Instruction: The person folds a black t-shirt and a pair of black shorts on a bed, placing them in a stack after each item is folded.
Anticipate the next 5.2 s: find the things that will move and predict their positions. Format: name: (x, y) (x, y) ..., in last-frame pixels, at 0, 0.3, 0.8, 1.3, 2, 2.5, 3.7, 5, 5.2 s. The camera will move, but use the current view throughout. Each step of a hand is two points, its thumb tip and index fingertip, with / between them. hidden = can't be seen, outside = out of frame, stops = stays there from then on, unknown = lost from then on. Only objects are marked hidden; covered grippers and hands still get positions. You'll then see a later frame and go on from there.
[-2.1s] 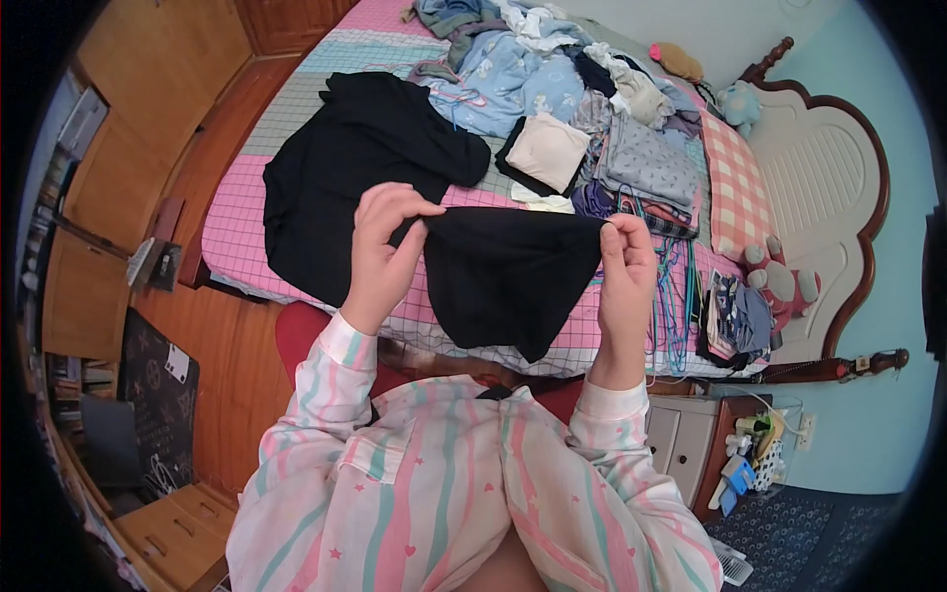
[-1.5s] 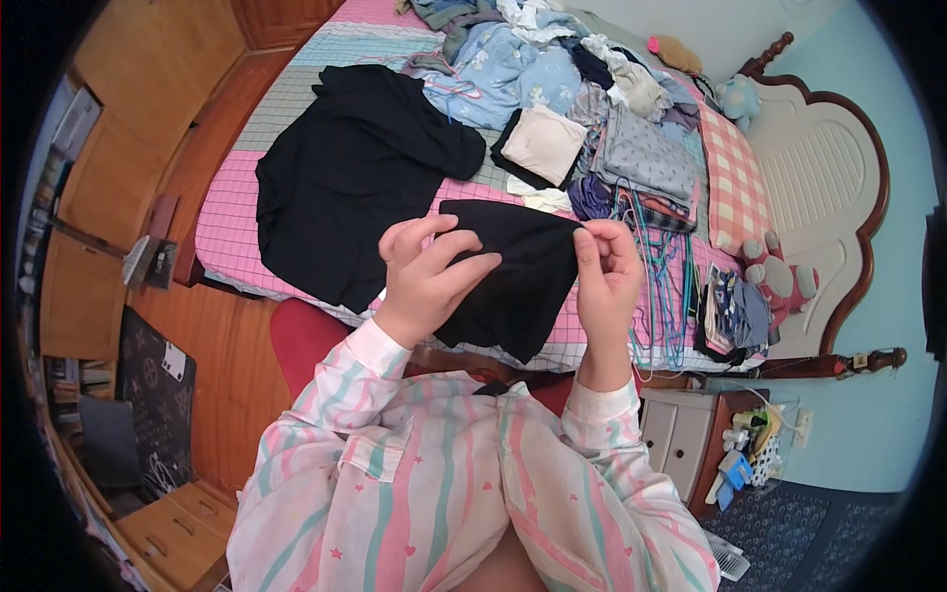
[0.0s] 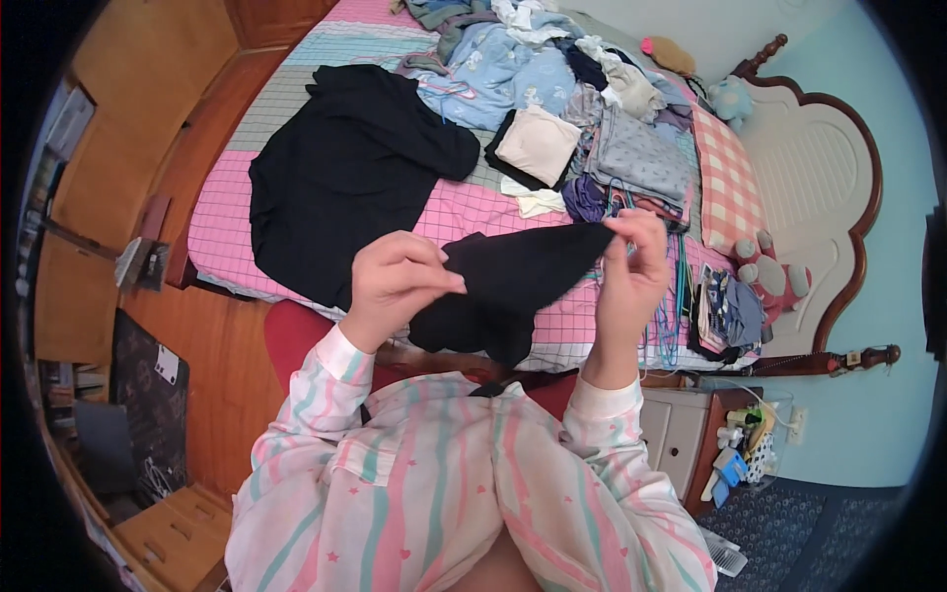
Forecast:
black t-shirt with red and white print: (499, 292) (508, 293) (509, 261) (490, 255) (451, 259) (477, 288) (480, 282) (523, 332) (520, 325)
left hand: (453, 291)/(452, 282) (465, 250)/(466, 222) (425, 220)/(432, 208) (426, 256)/(419, 226) (434, 215)/(439, 191) (468, 179)/(453, 159) (325, 205)/(347, 202) (508, 312)/(496, 291) (509, 304)/(505, 291)
right hand: (600, 236)/(604, 225) (639, 247)/(642, 238) (698, 219)/(701, 205) (691, 206)/(697, 193) (486, 264)/(490, 257) (537, 238)/(542, 240) (605, 272)/(606, 272) (590, 251)/(586, 263) (609, 255)/(599, 262)

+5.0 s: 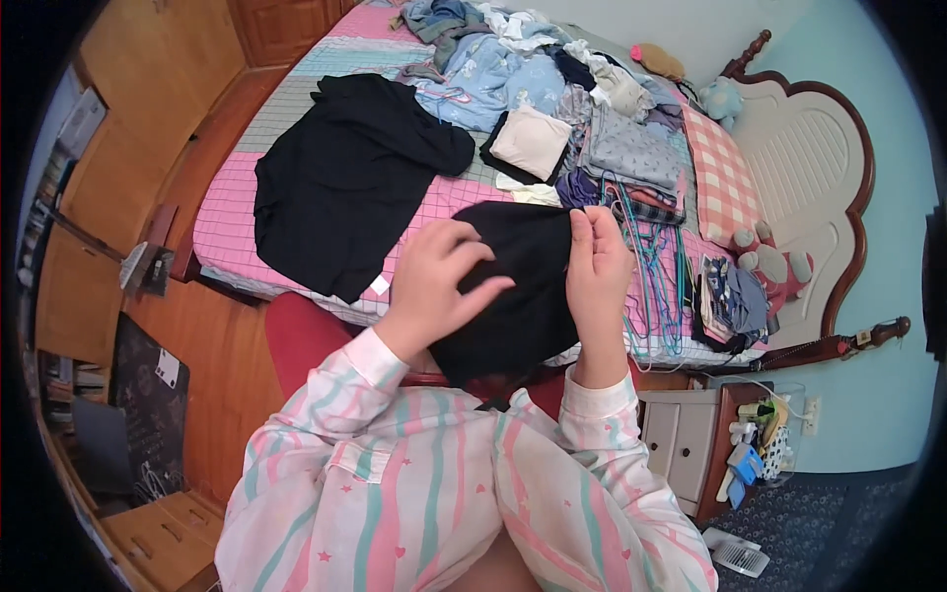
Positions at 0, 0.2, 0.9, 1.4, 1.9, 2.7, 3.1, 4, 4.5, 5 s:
black t-shirt with red and white print: (513, 299) (512, 296) (470, 279) (463, 254) (454, 267) (492, 264) (467, 268) (452, 256) (442, 251) (494, 271)
left hand: (498, 280)/(485, 257) (501, 278)/(496, 264) (447, 207)/(448, 224) (343, 166)/(349, 179) (425, 196)/(427, 211) (515, 267)/(498, 184) (475, 203)/(476, 208) (387, 160)/(412, 166) (411, 172)/(429, 197) (462, 244)/(460, 194)
right hand: (576, 214)/(574, 228) (595, 217)/(587, 227) (496, 293)/(512, 281) (630, 247)/(626, 248) (466, 297)/(483, 262) (550, 212)/(547, 206) (496, 265)/(517, 248) (537, 248)/(550, 219) (452, 279)/(469, 269) (615, 204)/(607, 210)

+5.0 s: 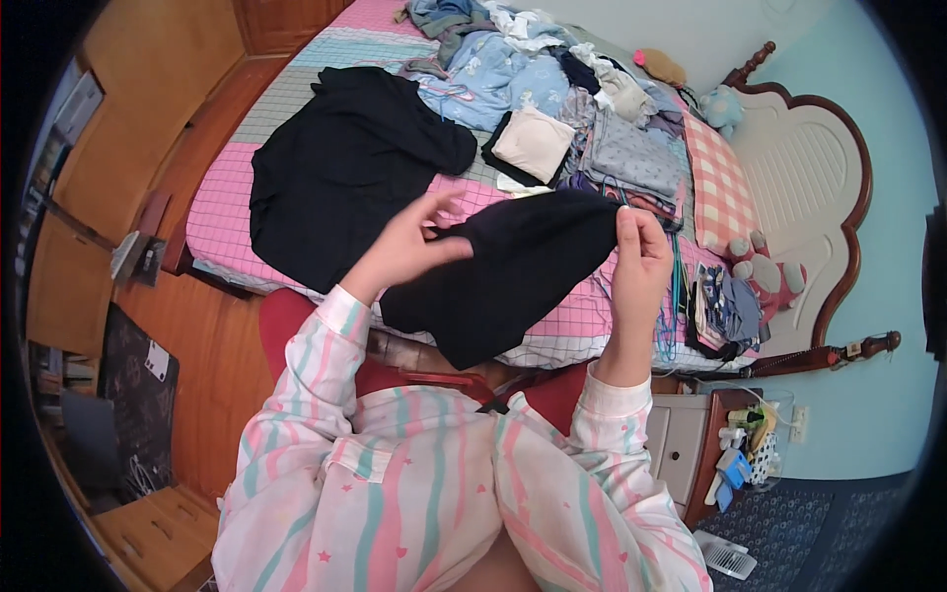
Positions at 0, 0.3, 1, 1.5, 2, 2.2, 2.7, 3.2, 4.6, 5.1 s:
black t-shirt with red and white print: (499, 277) (531, 280) (486, 242) (470, 246) (475, 251) (473, 248) (479, 275) (516, 275) (505, 281) (506, 278)
left hand: (464, 247)/(463, 195) (450, 273)/(450, 263) (379, 206)/(386, 193) (406, 189)/(418, 185) (411, 229)/(423, 176) (363, 204)/(384, 169) (377, 206)/(376, 201) (514, 310)/(509, 300) (395, 264)/(424, 259) (407, 273)/(400, 277)
right hand: (622, 214)/(613, 219) (710, 234)/(694, 237) (677, 240)/(679, 236) (453, 306)/(476, 274) (536, 279)/(540, 257) (623, 259)/(625, 242) (625, 284)/(625, 273) (609, 260)/(600, 283) (675, 269)/(674, 262) (656, 262)/(664, 261)

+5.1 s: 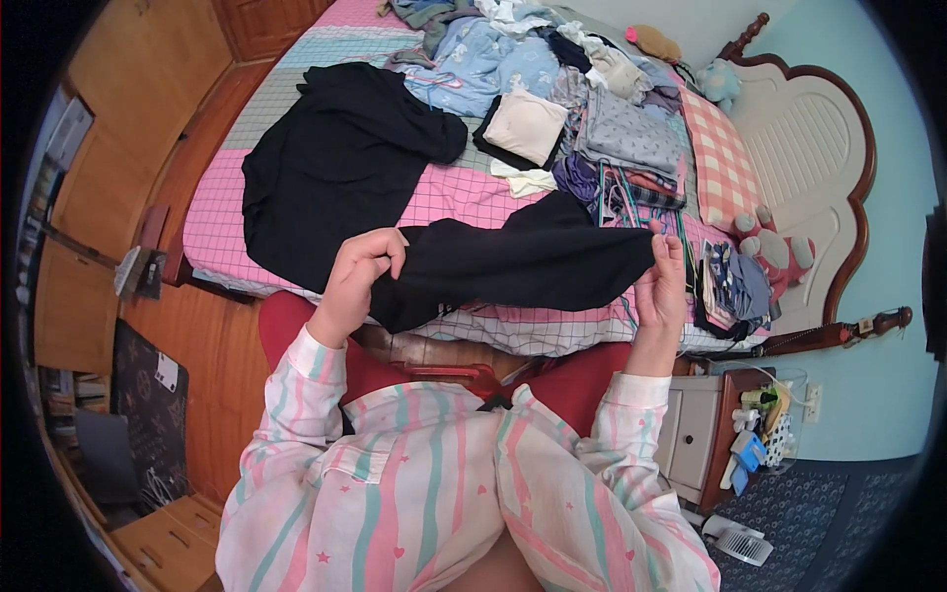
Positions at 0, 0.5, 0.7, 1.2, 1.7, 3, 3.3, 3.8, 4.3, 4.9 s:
black t-shirt with red and white print: (499, 265) (505, 269) (504, 267) (486, 273) (475, 250) (483, 260) (480, 261) (479, 259) (461, 260) (421, 274)
left hand: (395, 267)/(388, 271) (428, 280)/(434, 258) (420, 277)/(423, 265) (437, 272)/(442, 266) (437, 262)/(434, 262) (488, 272)/(484, 256) (439, 254)/(439, 254) (436, 281)/(443, 262) (367, 287)/(360, 271) (377, 351)/(378, 334)
right hand: (658, 240)/(666, 239) (641, 244)/(651, 240) (633, 240)/(646, 236) (526, 280)/(535, 260) (459, 292)/(461, 279) (511, 270)/(515, 240) (526, 282)/(529, 264) (535, 270)/(531, 269) (551, 247)/(546, 238) (431, 269)/(425, 251)

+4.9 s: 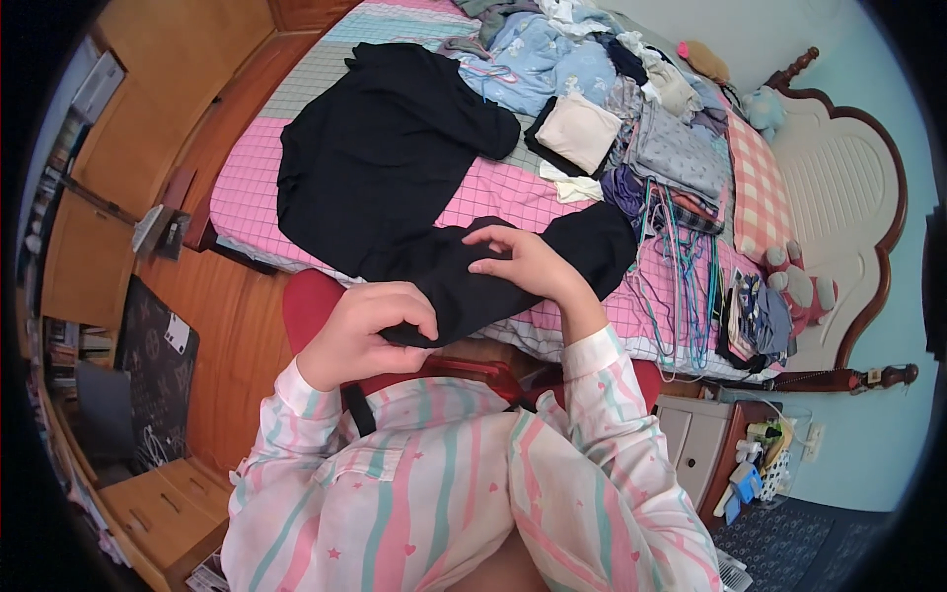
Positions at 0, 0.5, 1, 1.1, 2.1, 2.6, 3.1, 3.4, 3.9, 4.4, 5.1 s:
black t-shirt with red and white print: (475, 278) (500, 257) (518, 272) (523, 274) (511, 282) (508, 282) (521, 282) (525, 278) stops
left hand: (420, 352)/(424, 335) (412, 337)/(404, 322) (404, 299)/(394, 284) (404, 297)/(394, 283) (422, 317)/(420, 301) (431, 323)/(422, 305) (422, 314)/(415, 299) (420, 317)/(416, 300) (451, 331)/(431, 307) (435, 320)/(429, 306) (435, 318)/(430, 298)
right hand: (475, 268)/(470, 249) (603, 248)/(596, 245) (579, 312)/(593, 309) (588, 315)/(607, 313) (536, 345)/(534, 344) (533, 335)/(536, 358) (586, 314)/(587, 317) (634, 308)/(633, 301) (667, 310)/(668, 308) (638, 307)/(658, 271) (636, 300)/(645, 273)

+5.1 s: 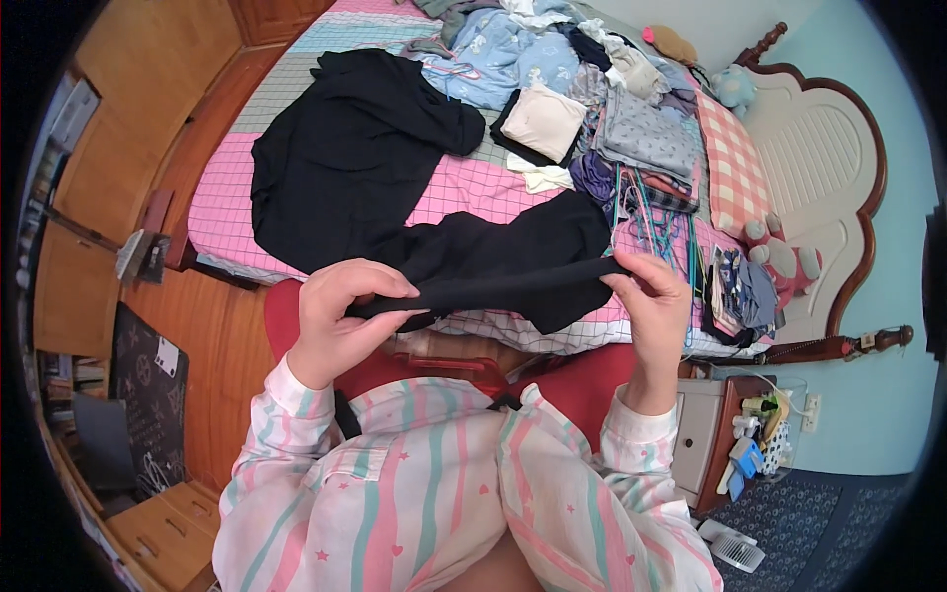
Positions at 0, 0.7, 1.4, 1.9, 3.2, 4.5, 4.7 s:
black t-shirt with red and white print: (494, 268) (468, 219) (497, 166) (552, 185) (560, 65) (431, 183) (419, 183)
left hand: (403, 313)/(395, 293) (348, 211)/(361, 195) (330, 165)/(340, 144) (428, 139)/(467, 88) outside (449, 91)/(452, 81) (420, 65)/(418, 61)
right hand: (607, 280)/(614, 252) (566, 121)/(564, 104) (738, 75)/(736, 58) (757, 129)/(757, 118) (807, 71)/(806, 62) (485, 157)/(475, 136) (471, 222)/(467, 215)

